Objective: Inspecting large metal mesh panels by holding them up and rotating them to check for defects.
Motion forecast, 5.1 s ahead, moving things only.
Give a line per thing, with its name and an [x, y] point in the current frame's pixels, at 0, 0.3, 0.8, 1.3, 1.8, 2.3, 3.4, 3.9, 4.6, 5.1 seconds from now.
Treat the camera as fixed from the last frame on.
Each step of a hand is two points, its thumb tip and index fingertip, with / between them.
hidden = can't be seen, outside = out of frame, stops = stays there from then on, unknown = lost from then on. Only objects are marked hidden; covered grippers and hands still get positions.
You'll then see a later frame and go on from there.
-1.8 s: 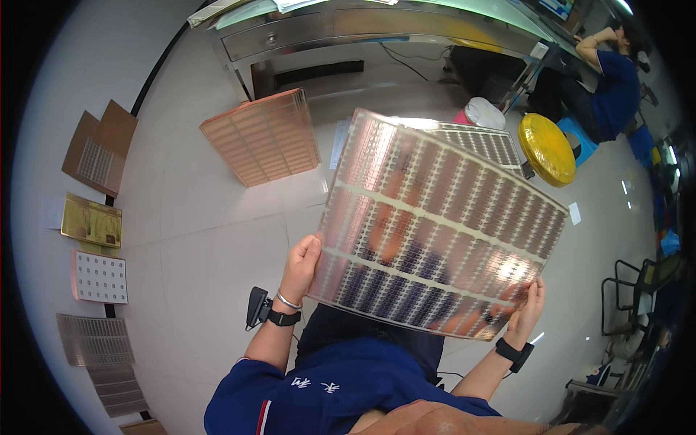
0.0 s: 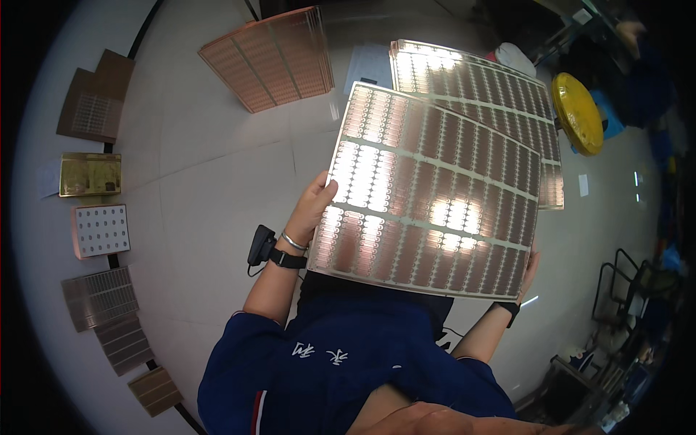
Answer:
copper patterned metal panel: [437, 200] [442, 187] [446, 190] [451, 191] [451, 190] [446, 179] [447, 172] [450, 169] [457, 142] [443, 147]
left hand: [336, 182]/[346, 177] [332, 173]/[343, 170] [322, 172]/[328, 176] [309, 174]/[324, 175] [306, 173]/[324, 180] [302, 173]/[323, 180] [329, 178]/[346, 189] [331, 178]/[348, 187] [295, 146]/[339, 131] [363, 167]/[371, 151]
right hand: [538, 252]/[529, 233] [540, 251]/[538, 232] [545, 247]/[544, 227] [546, 249]/[545, 228] [538, 249]/[529, 230] [536, 252]/[532, 232] [531, 248]/[531, 237] [535, 247]/[531, 245] [520, 244]/[514, 233] [528, 249]/[522, 236]

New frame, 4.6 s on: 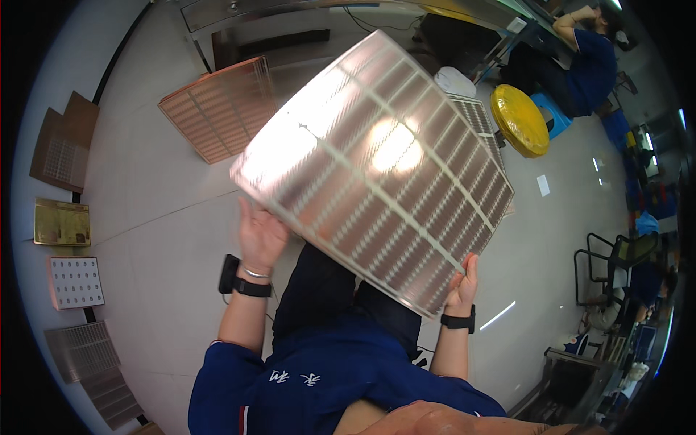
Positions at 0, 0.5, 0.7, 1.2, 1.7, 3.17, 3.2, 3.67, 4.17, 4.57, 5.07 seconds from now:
copper patterned metal panel: [389, 176] [380, 183] [373, 198] [371, 200] [370, 201] [395, 157] [394, 162] [368, 205] [382, 237] [390, 217] [374, 220]
left hand: [242, 199]/[279, 182] [304, 212]/[311, 197] [295, 212]/[304, 200] [277, 213]/[297, 211] [292, 219]/[305, 224] [304, 224]/[316, 212] [300, 223]/[312, 211] [240, 222]/[249, 215] [242, 217]/[242, 207] [260, 215]/[259, 190] [232, 225]/[245, 212]
right hand: [473, 258]/[465, 249] [482, 261]/[474, 251] [474, 265]/[463, 257] [458, 254]/[450, 247] [465, 252]/[455, 243] [444, 248]/[444, 227] [450, 249]/[448, 229] [505, 252]/[495, 237] [526, 231]/[527, 217] [522, 236]/[510, 213] [501, 206]/[492, 186]

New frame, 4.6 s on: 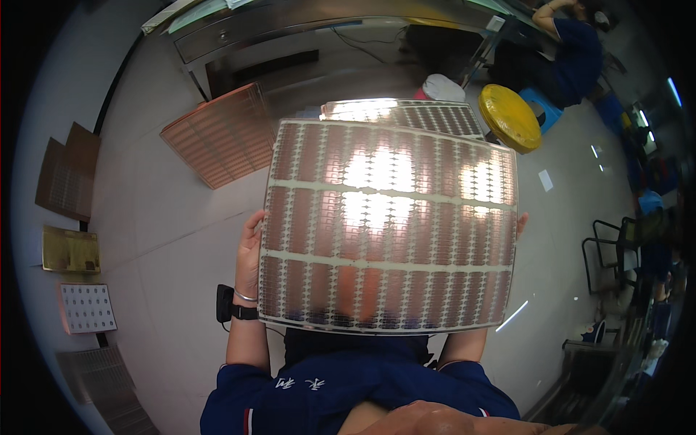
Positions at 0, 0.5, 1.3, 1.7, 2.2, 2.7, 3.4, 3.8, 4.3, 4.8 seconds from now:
copper patterned metal panel: [389, 224] [374, 229] [236, 225] [247, 222] [217, 139] stops
copper patterned metal panel: [408, 115] [408, 115] [408, 115] [408, 115] [408, 115] [409, 165] [403, 178] [394, 199] [402, 199] [409, 194]
left hand: [265, 232]/[262, 209] [239, 245]/[250, 233] [227, 292]/[227, 285] [239, 249]/[234, 253] [225, 132]/[232, 119] [316, 204]/[323, 198] [297, 225]/[299, 218] [271, 215]/[287, 219] [270, 211]/[284, 216] [273, 202]/[294, 210]
right hand: [519, 227]/[504, 206] [493, 200]/[482, 182] [425, 213]/[418, 193] [447, 221]/[443, 206] [471, 216]/[471, 203] [499, 201]/[504, 189] [500, 224]/[498, 218] [485, 231]/[470, 232] [493, 232]/[477, 223] [496, 232]/[489, 231]

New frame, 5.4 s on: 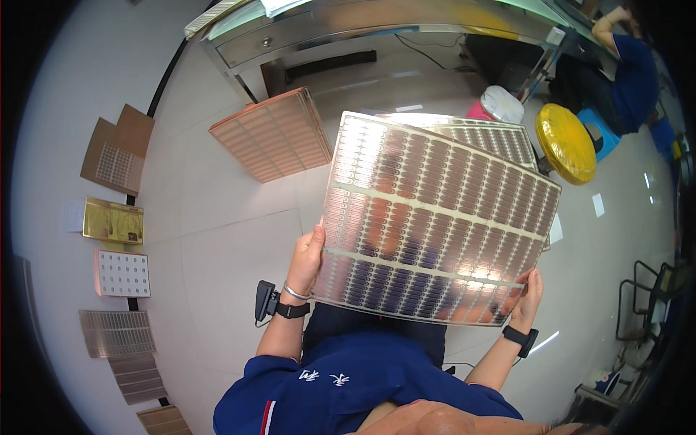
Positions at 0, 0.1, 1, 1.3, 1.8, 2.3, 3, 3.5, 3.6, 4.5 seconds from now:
copper patterned metal panel: [437, 223] [437, 222] [426, 267] [427, 248] [424, 251] [426, 252] [431, 253] [431, 241] stops
left hand: [316, 224]/[339, 233] [317, 226]/[336, 235] [325, 225]/[328, 222] [327, 228]/[333, 215] [330, 233]/[333, 222] [313, 241]/[325, 253] [304, 240]/[308, 257] [299, 236]/[305, 253] [296, 237]/[304, 252] [299, 234]/[309, 246]
right hand: [534, 271]/[526, 276] [536, 270]/[529, 266] [569, 264]/[567, 247] [542, 259]/[536, 242] [527, 271]/[519, 255] [531, 278]/[521, 259] [536, 274]/[521, 258] [537, 267]/[523, 252] [534, 269]/[523, 253] [549, 279]/[537, 256]

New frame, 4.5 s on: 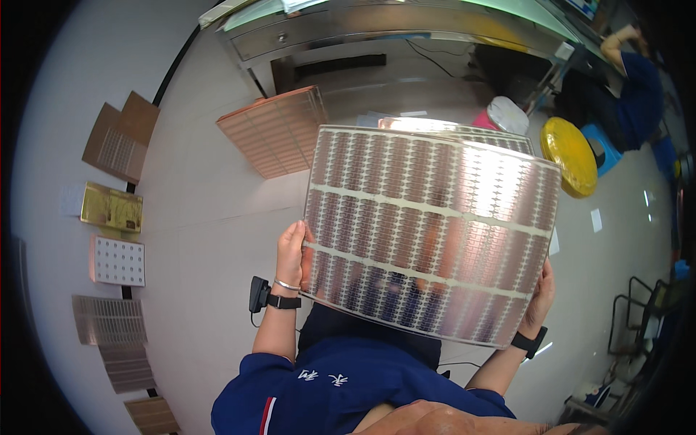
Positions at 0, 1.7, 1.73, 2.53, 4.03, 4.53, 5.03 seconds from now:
copper patterned metal panel: [431, 235] [421, 238] [412, 238] [269, 217] [278, 130] stops
copper patterned metal panel: [468, 134] [468, 134] [468, 134] [468, 134] [476, 198] [460, 200] [424, 229]
left hand: [300, 222]/[309, 235] [288, 239]/[295, 230] [288, 241]/[297, 237] [260, 262]/[266, 255] [355, 213]/[365, 206] [363, 214]/[368, 206] [313, 230]/[321, 230]
right hand: [551, 274]/[538, 254] [532, 229]/[517, 211] [527, 227]/[512, 210] [475, 212]/[472, 195] [548, 249]/[552, 238] [531, 258]/[536, 249] [527, 277]/[521, 276]

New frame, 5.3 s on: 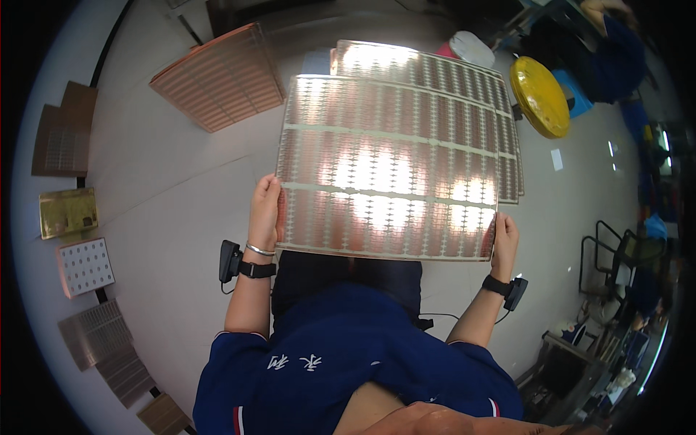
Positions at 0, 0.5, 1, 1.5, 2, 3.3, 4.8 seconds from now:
copper patterned metal panel: [391, 165] [413, 169] [417, 166] [410, 168] [405, 165] [415, 216] [389, 189]
left hand: [276, 178]/[285, 175] [275, 180]/[284, 183] [269, 179]/[280, 184] [259, 181]/[270, 185] [258, 184]/[267, 191] [293, 171]/[293, 163] [295, 178]/[296, 163]
right hand: [500, 215]/[491, 219] [515, 217]/[502, 211] [519, 219]/[509, 206] [508, 223]/[504, 205] [507, 221]/[501, 207] [556, 192]/[540, 181] [527, 188]/[510, 167]

